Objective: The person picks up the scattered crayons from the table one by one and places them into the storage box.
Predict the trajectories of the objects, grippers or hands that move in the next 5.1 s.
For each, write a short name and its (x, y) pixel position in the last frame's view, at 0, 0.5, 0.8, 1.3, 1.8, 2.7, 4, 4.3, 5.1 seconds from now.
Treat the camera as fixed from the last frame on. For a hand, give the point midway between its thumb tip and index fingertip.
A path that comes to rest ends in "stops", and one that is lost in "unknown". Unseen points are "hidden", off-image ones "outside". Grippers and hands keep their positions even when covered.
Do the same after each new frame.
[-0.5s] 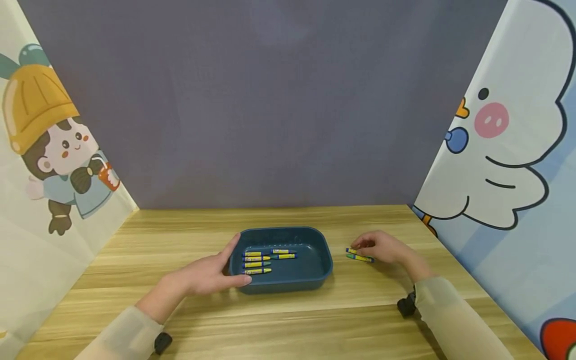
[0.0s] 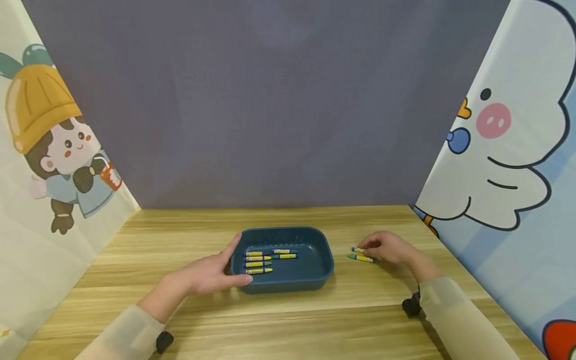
yellow-wrapped crayon with light green tip: (361, 250) (338, 234) (312, 237) (283, 252) (285, 259) stops
yellow-wrapped crayon with teal tip: (362, 258) (362, 258) (362, 258) (362, 258) (362, 258) (362, 258) (362, 258) (362, 257) (354, 247)
right hand: (364, 253) (341, 237) (315, 240) (285, 254) (284, 260) (282, 261) (361, 253) (364, 260) (358, 250)

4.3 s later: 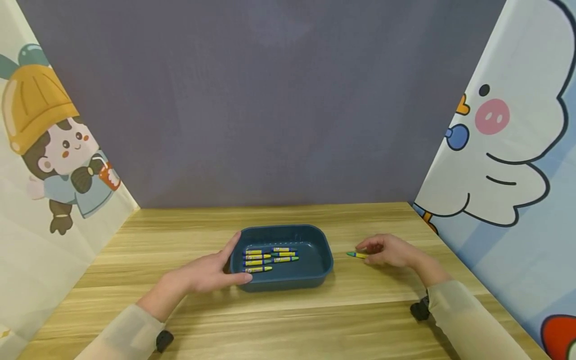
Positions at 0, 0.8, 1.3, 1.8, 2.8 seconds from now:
yellow-wrapped crayon with teal tip: (360, 255) (352, 245) (314, 238) (282, 255) (284, 265)
right hand: (363, 257) (357, 248) (318, 241) (287, 258) (288, 268)

